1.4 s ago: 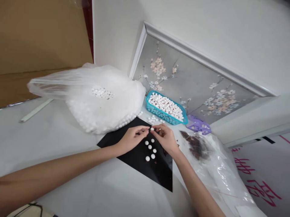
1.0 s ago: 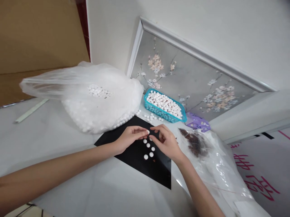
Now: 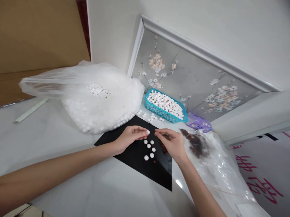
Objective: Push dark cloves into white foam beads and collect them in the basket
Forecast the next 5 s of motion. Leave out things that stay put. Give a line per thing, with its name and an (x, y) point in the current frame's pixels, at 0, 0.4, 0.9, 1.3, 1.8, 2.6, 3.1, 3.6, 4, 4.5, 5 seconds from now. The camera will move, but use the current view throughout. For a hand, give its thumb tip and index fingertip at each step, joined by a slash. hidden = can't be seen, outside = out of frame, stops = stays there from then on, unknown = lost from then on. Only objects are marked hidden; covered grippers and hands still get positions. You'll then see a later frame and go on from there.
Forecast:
white foam bead: hidden hidden hidden hidden hidden (143, 138) (147, 131) (146, 130) (146, 131) (147, 131) (148, 132)
dark clove: hidden hidden hidden hidden hidden hidden hidden hidden hidden (159, 130) (151, 129)
left hand: (150, 133)/(149, 132) (152, 138)/(152, 138) (151, 136)/(151, 137) (150, 135)/(150, 137) (150, 135)/(150, 137) (146, 135)/(146, 132) (148, 131)/(148, 131) (147, 130)/(146, 130) (147, 130)/(146, 130) (147, 131)/(146, 130) (148, 133)/(144, 130)
right hand: (157, 133)/(156, 130) (156, 134)/(156, 131) (155, 136)/(157, 134) (152, 138)/(154, 133) (150, 137)/(152, 135) (152, 126)/(152, 125) (157, 136)/(155, 133) (160, 138)/(159, 139) (163, 141)/(162, 140) (161, 131)/(160, 132) (154, 131)/(151, 132)

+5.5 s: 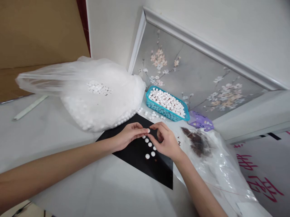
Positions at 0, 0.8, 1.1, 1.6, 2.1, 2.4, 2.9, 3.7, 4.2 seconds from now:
white foam bead: hidden hidden hidden (146, 128) (140, 127) (137, 126) (140, 119) (140, 121) (139, 121)
left hand: (149, 131)/(143, 131) (147, 130)/(135, 130) (147, 130)/(135, 130) (146, 127)/(148, 125) (143, 125)/(143, 127) (141, 130)/(142, 126) (141, 120)/(140, 117) (141, 118)/(140, 120) (140, 117)/(139, 119)
right hand: (150, 134)/(150, 130) (149, 133)/(149, 131) (149, 133)/(149, 131) (156, 126)/(158, 125) (153, 119)/(153, 118) (152, 122)/(152, 122) (146, 130)/(142, 127) (149, 131)/(144, 132) (150, 130)/(144, 129)

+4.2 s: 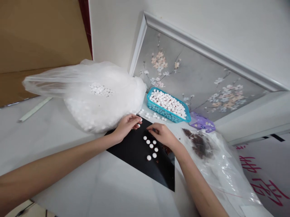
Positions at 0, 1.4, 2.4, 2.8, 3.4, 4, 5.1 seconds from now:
white foam bead: (140, 122) (149, 127) (148, 125) (147, 125) (147, 124) (145, 124) hidden
left hand: (142, 118)/(140, 121) (149, 126)/(150, 129) (147, 125)/(148, 127) (146, 125)/(148, 127) (145, 125)/(147, 127) (145, 125)/(147, 127) (144, 134)/(145, 132)
right hand: (151, 131)/(146, 130) (153, 122)/(152, 125) (151, 126)/(150, 126) (151, 126)/(149, 126) (149, 127)/(149, 126) (148, 126)/(147, 126) (166, 119)/(166, 120)

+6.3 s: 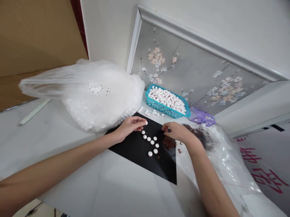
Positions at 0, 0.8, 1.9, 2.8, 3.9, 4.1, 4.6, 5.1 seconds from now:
left hand: (147, 123)/(147, 123) (147, 123)/(146, 123) (147, 123)/(148, 122) (147, 124)/(147, 124) (146, 128)/(148, 124) (148, 124)/(149, 120) (149, 126)/(149, 127) (141, 118)/(139, 118)
right hand: (166, 134)/(163, 132) (168, 137)/(165, 137) (150, 125)/(158, 124) (149, 125)/(150, 124) (163, 116)/(161, 114) (155, 120)/(154, 112) (152, 129)/(149, 123) (155, 124)/(152, 123)

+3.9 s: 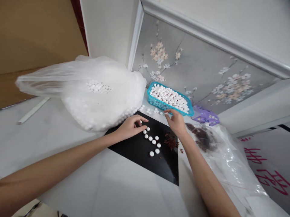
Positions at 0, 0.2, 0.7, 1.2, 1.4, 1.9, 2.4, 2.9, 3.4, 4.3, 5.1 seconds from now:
white foam bead: hidden hidden hidden hidden hidden (144, 118) (149, 123) (151, 124) (150, 125) (149, 125) hidden
left hand: (148, 127)/(149, 123) (149, 124)/(151, 119) (151, 126)/(150, 126) (143, 117)/(140, 117) (141, 116)/(139, 116) (144, 116)/(143, 115) (148, 122)/(148, 119) (150, 122)/(152, 125) (149, 124)/(150, 127) (149, 124)/(149, 126) (147, 130)/(149, 127)
right hand: (165, 115)/(163, 113) (157, 119)/(155, 111) (154, 128)/(150, 122) (156, 124)/(154, 122) (145, 116)/(144, 114) (146, 120)/(145, 118) (167, 138)/(168, 141) (158, 122)/(156, 123) (153, 128)/(152, 125) (152, 129)/(149, 126) (151, 113)/(151, 113)

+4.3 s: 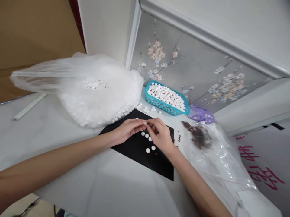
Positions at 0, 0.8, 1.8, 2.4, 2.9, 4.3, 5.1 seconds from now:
left hand: (145, 122)/(146, 124) (144, 128)/(145, 125) (152, 130)/(153, 126) (152, 132)/(153, 130) (152, 130)/(152, 129) (153, 134)/(154, 133) (153, 136)/(154, 135)
right hand: (148, 126)/(145, 123) (148, 111)/(148, 111) (164, 137)/(163, 139) (158, 133)/(158, 134) (158, 133)/(159, 133) (158, 136)/(158, 136) (156, 137)/(156, 136)

